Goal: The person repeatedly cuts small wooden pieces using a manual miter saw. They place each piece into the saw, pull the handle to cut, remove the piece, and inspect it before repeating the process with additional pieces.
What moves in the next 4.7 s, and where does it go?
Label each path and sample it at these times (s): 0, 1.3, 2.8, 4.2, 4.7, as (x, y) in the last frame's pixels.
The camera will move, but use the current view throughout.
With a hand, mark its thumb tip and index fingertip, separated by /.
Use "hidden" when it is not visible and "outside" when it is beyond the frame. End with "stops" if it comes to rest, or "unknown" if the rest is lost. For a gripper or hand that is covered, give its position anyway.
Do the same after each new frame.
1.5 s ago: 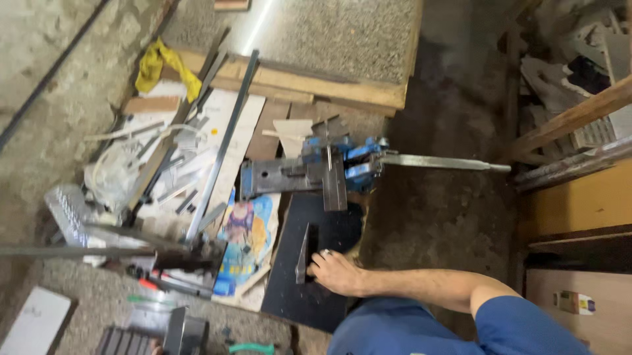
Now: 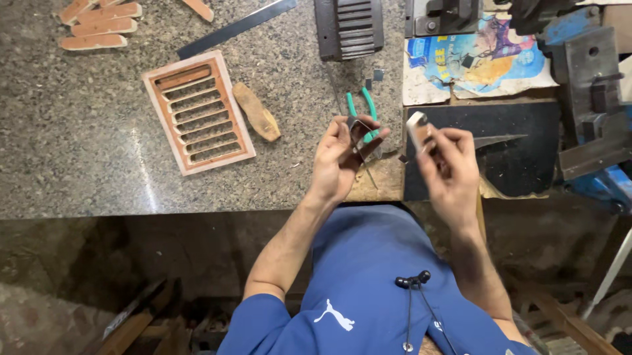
bent dark steel strip: (361, 146) (400, 163) (421, 153) (451, 149) (437, 146)
small rounded wooden piece: (422, 136) (414, 164) (451, 160) (446, 155) (448, 163)
left hand: (340, 124)/(357, 123) (409, 170)/(402, 149) (412, 139)/(415, 132) (436, 157)/(440, 138) (416, 139)/(421, 136)
right hand: (422, 153)/(430, 129) (420, 178)/(430, 154) (447, 170)/(461, 144) (439, 178)/(466, 152) (443, 176)/(467, 161)

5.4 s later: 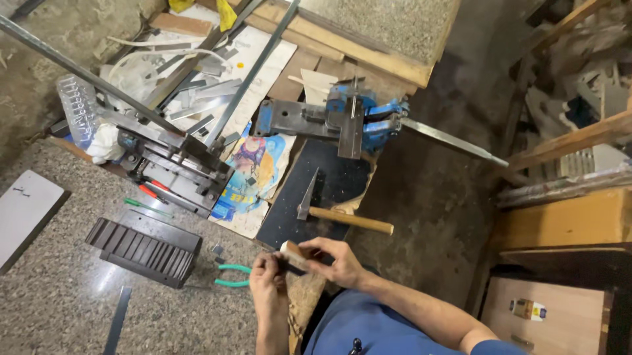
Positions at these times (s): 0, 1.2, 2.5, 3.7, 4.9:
bent dark steel strip: (286, 264) (310, 101) (300, 112) (301, 108) (307, 78)
small rounded wooden piece: (298, 255) (340, 174) stops
long steel lever handle of the blue machine: (452, 142) (452, 142) (458, 158) (455, 157) (437, 158)
left hand: (266, 256)/(269, 260) (308, 122)/(313, 112) (303, 123)/(299, 117) (298, 125)/(300, 117) (306, 106)/(304, 97)
right hand: (305, 263)/(302, 245) (452, 148)/(458, 128) (481, 160)/(491, 154) (475, 158)/(490, 154) (466, 159)/(476, 151)

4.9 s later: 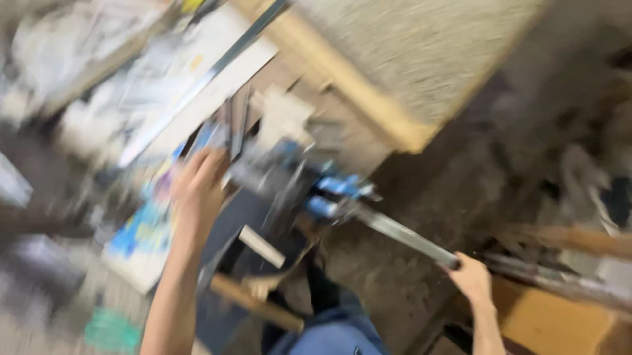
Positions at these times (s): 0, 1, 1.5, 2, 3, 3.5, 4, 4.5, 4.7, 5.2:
bent dark steel strip: (235, 128) (210, 298) (140, 305) (163, 306) (232, 290) (230, 297) (214, 306) (197, 332) (192, 330) (191, 327)
small rounded wooden piece: (262, 247) (262, 247) (262, 247) (251, 254) (272, 280) (261, 277) (237, 303) (232, 317) (212, 322) (234, 308)
left hand: (225, 165)/(222, 155) (198, 301)/(209, 289) (119, 302)/(125, 287) (136, 298)/(143, 284) (204, 280)/(216, 273) (208, 286)/(221, 275) (200, 300)/(215, 288) (192, 352)/(196, 321) (171, 342)/(179, 313) (152, 336)/(173, 308)
right hand: (435, 255)/(452, 247) (223, 336)/(229, 295) (232, 280)/(236, 254) (244, 269)/(248, 251) (261, 325)/(271, 298) (258, 312)/(262, 287) (235, 336)/(235, 323) (232, 337)/(232, 330) (224, 350)/(232, 344) (277, 324)/(282, 299)

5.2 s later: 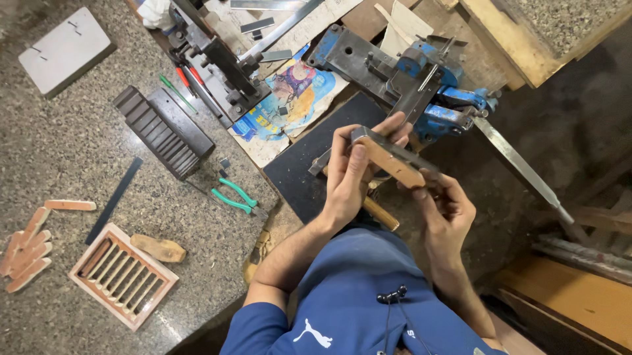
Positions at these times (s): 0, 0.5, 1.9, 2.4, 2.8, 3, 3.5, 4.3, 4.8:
bent dark steel strip: (389, 146) (397, 150) (341, 153) (326, 141) (353, 131) (361, 107) (366, 51) (352, 53) (355, 43)
small rounded wooden piece: (391, 163) (402, 165) (355, 113) stops
long steel lever handle of the blue machine: (522, 170) (522, 170) (522, 170) (522, 170) (522, 170) (522, 170) (506, 168) (503, 177) (511, 175)
left hand: (359, 146)/(370, 132) (369, 156)/(377, 138) (323, 137)/(319, 135) (327, 139)/(323, 129) (352, 130)/(352, 121) (361, 107)/(363, 99) (368, 64)/(375, 51) (356, 67)/(367, 53) (356, 61)/(369, 48)
right hand: (419, 189)/(425, 171) (431, 190)/(435, 172) (367, 147)/(360, 151) (391, 163)/(387, 164) (434, 171)/(435, 169) (499, 175)/(512, 171) (525, 192)/(545, 197) (539, 194)/(554, 197) (544, 195)/(561, 194)

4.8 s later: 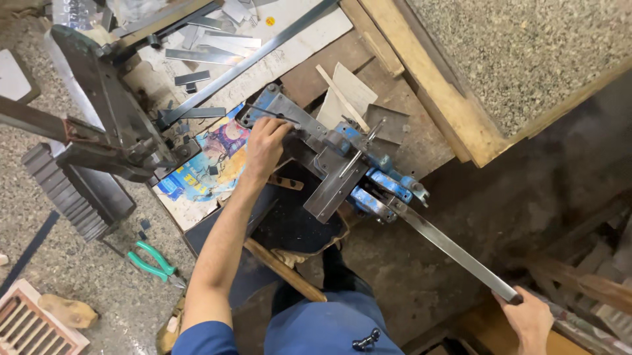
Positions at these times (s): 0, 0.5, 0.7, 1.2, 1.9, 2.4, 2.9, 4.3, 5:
bent dark steel strip: (278, 115) (264, 145) (231, 181) (172, 226) (181, 216) (203, 227) (226, 240) (257, 268) (252, 289)
small rounded wooden piece: (284, 182) (284, 182) (284, 182) (283, 172) outside (520, 354) (339, 251) (318, 283) (283, 281)
left hand: (280, 132)/(293, 121) (258, 151)/(257, 144) (217, 176)/(224, 171) (151, 224)/(162, 214) (164, 211)/(173, 203) (187, 217)/(196, 213) (204, 229)/(214, 222) (236, 252)/(244, 248) (241, 289)/(252, 276)
right hand: (482, 279)/(502, 278) (437, 245)/(450, 232) (314, 222)/(313, 208) (275, 198)/(279, 184) outside outside/(535, 340) (334, 264)/(333, 250) (293, 317)/(310, 296) (271, 317)/(271, 313)

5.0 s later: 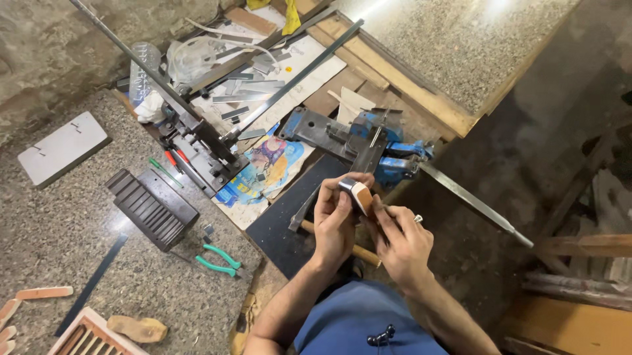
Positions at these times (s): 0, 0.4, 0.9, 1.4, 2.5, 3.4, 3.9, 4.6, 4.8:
bent dark steel strip: (352, 191) (361, 191) (358, 188) (351, 190) (373, 180) (381, 181) (350, 194) (296, 229) (292, 222)
small rounded wooden piece: (364, 199) (371, 208) (366, 201) (360, 201) (370, 195) (382, 195) (352, 200) (294, 221) (293, 227)
left hand: (345, 192)/(350, 183) (357, 201)/(365, 186) (364, 194)/(362, 182) (359, 191)/(356, 182) (338, 179)/(350, 167) (338, 181)/(352, 176) (320, 203)/(330, 196) (264, 225)/(277, 219) (263, 226)/(278, 217)
right hand: (366, 217)/(373, 197) (373, 216)/(379, 205) (370, 215)/(376, 206) (368, 216)/(372, 203) (399, 215)/(401, 202) (417, 213)/(409, 196) (395, 206)/(371, 199) (319, 204)/(303, 211) (316, 205)/(300, 212)

